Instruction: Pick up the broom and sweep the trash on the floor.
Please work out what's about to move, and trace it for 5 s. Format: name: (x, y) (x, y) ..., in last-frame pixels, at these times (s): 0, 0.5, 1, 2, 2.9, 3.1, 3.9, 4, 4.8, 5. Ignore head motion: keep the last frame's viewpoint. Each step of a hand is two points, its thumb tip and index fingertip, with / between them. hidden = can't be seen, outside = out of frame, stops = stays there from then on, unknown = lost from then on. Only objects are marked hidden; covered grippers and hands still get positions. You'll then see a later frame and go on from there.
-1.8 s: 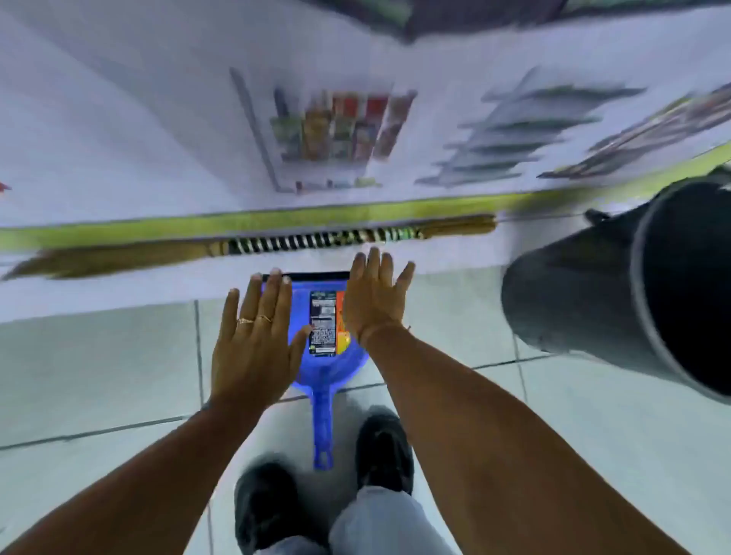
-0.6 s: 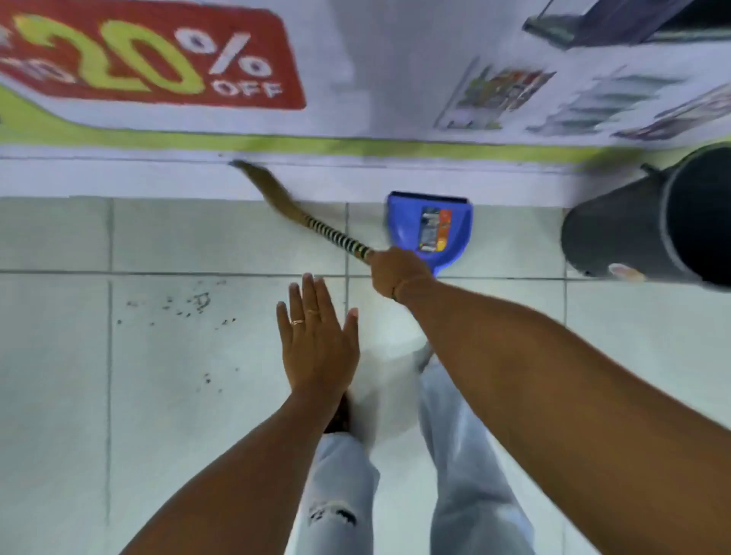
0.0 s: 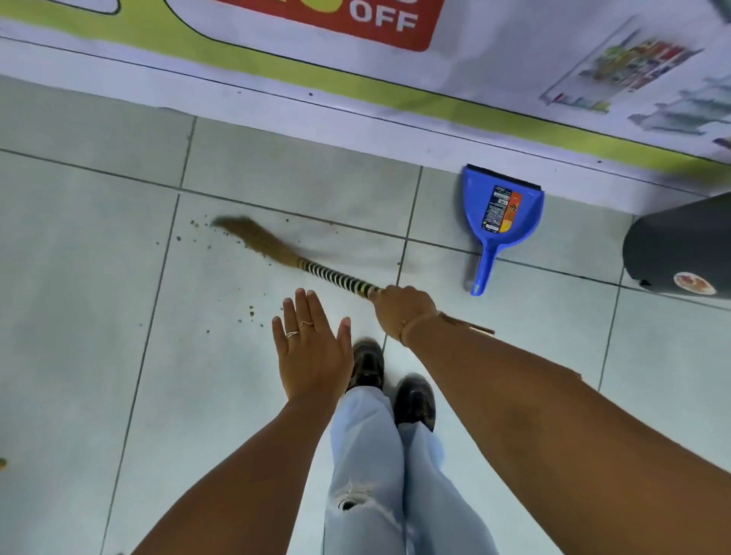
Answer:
straw broom with striped handle: (340, 279) (431, 291) (339, 334) (366, 404) (265, 358) (258, 373) (234, 125) (245, 134) (233, 188) (244, 212)
left hand: (343, 320)/(305, 292) (364, 388)/(322, 356) (312, 407)/(273, 375) (236, 465)/(198, 433) (185, 466)/(145, 437) (172, 476)/(132, 446) (136, 293)/(93, 277) (147, 260)/(105, 249) (168, 249)/(127, 243) (176, 255)/(136, 247)
right hand: (385, 301)/(378, 289) (461, 351)/(455, 328) (369, 375)/(371, 360) (380, 451)/(387, 441) (291, 397)/(297, 380) (295, 421)/(298, 396) (264, 175)/(268, 153) (266, 163)/(275, 152) (290, 192)/(271, 189) (300, 207)/(280, 207)

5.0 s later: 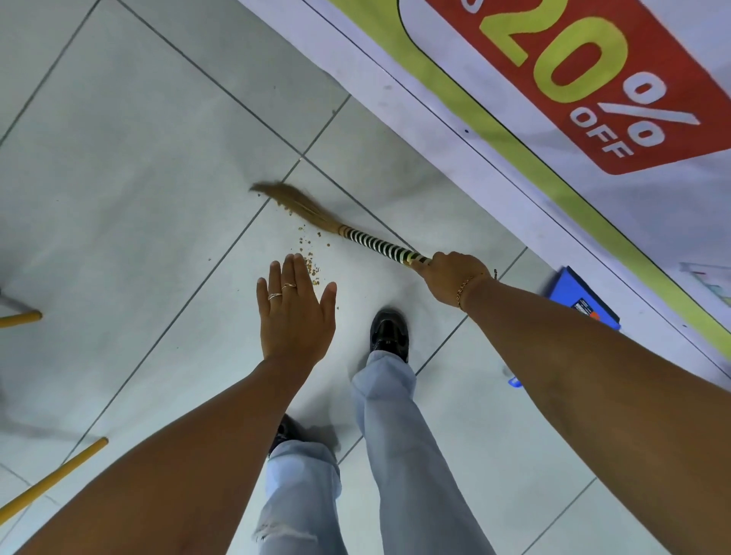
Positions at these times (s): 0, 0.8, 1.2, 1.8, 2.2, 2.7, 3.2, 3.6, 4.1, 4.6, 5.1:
straw broom with striped handle: (379, 246) (265, 352) (165, 392) (224, 395) (191, 436) (273, 439) (329, 387) (359, 374) (335, 414) (275, 499) (217, 436)
left hand: (329, 288)/(293, 258) (233, 375)/(212, 326) (114, 444)/(99, 398) (124, 478)/(111, 432) (174, 486)/(162, 436) (214, 506)/(204, 454) (242, 491)/(231, 440) (279, 473)/(270, 423) (267, 482)/(259, 431) (141, 516)/(147, 459) (100, 490)/(107, 438)
right hand: (433, 273)/(411, 256) (332, 414)/(318, 375) (171, 447)/(181, 425) (215, 451)/(230, 431) (210, 508)/(213, 469) (284, 492)/(290, 466) (341, 478)/(353, 440) (373, 431)/(379, 407) (356, 474)/(360, 446) (247, 549)/(260, 531) (190, 484)/(204, 473)

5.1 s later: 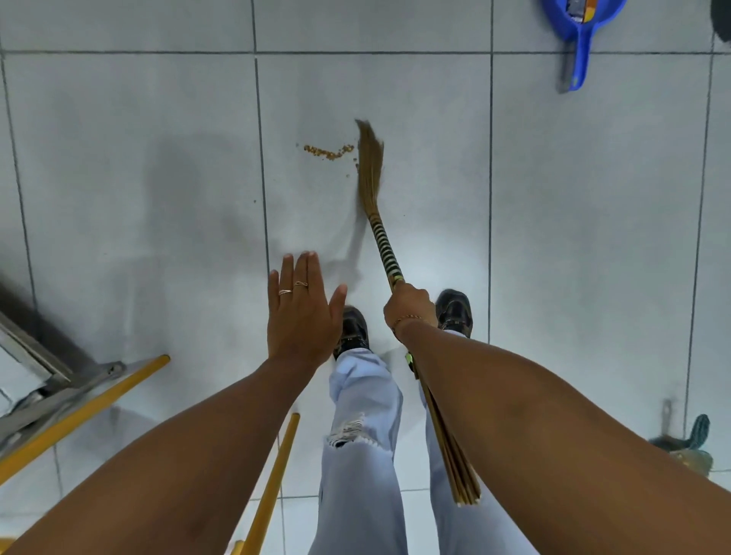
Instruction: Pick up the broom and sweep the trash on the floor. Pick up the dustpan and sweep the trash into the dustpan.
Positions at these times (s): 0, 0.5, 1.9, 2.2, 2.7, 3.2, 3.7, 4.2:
straw broom with striped handle: (385, 247) (353, 239) (599, 134) (700, 73) outside (628, 64) (686, 36) outside
blue plastic dustpan: (584, 11) (584, 11) (584, 11) (584, 11) (584, 11) (579, 3) (614, 7) outside
left hand: (337, 287)/(307, 254) (322, 281)/(290, 250) (611, 190)/(566, 158) (678, 122)/(638, 93) (706, 13)/outside (587, 66)/(568, 44) (615, 70)/(597, 59) (579, 80)/(550, 64)
right hand: (397, 293)/(399, 291) (366, 282)/(370, 278) (606, 209)/(602, 223) (697, 145)/(687, 173) outside (641, 115)/(644, 125) (716, 88)/(718, 101) (687, 65)/(680, 86)

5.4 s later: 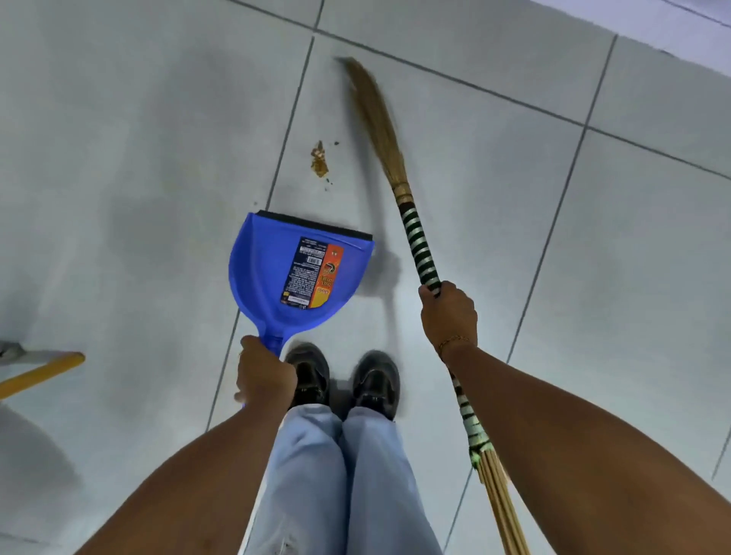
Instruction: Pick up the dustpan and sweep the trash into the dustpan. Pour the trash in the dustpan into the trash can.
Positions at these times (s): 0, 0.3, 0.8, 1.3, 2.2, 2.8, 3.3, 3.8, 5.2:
straw broom with striped handle: (420, 249) (422, 247) (416, 263) (407, 267) (432, 312) outside outside outside outside
blue plastic dustpan: (298, 277) (290, 247) (275, 225) (273, 248) (273, 246) (642, 123) outside outside outside
left hand: (276, 370)/(264, 349) (269, 323)/(255, 293) (236, 292)/(225, 256) (233, 325)/(222, 287) (228, 335)/(219, 291) (566, 305)/(571, 239) outside outside outside
right hand: (426, 289)/(435, 293) (434, 285)/(440, 277) (454, 297)/(451, 281) (434, 304)/(434, 288) (453, 371)/(455, 343) outside outside outside outside

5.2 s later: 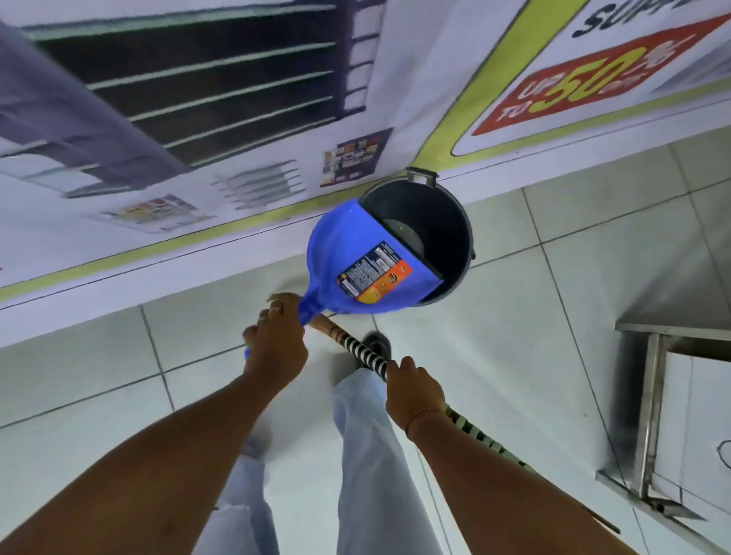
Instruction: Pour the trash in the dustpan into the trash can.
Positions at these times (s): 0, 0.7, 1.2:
straw broom with striped handle: (368, 357) (195, 309) (159, 269)
blue plastic dustpan: (363, 267) (99, 339) (140, 327)
left hand: (292, 332)/(287, 300) (62, 439)/(54, 423) (127, 398)/(119, 388)
right hand: (394, 384)/(388, 366) (199, 303)/(199, 301) (209, 281)/(209, 276)

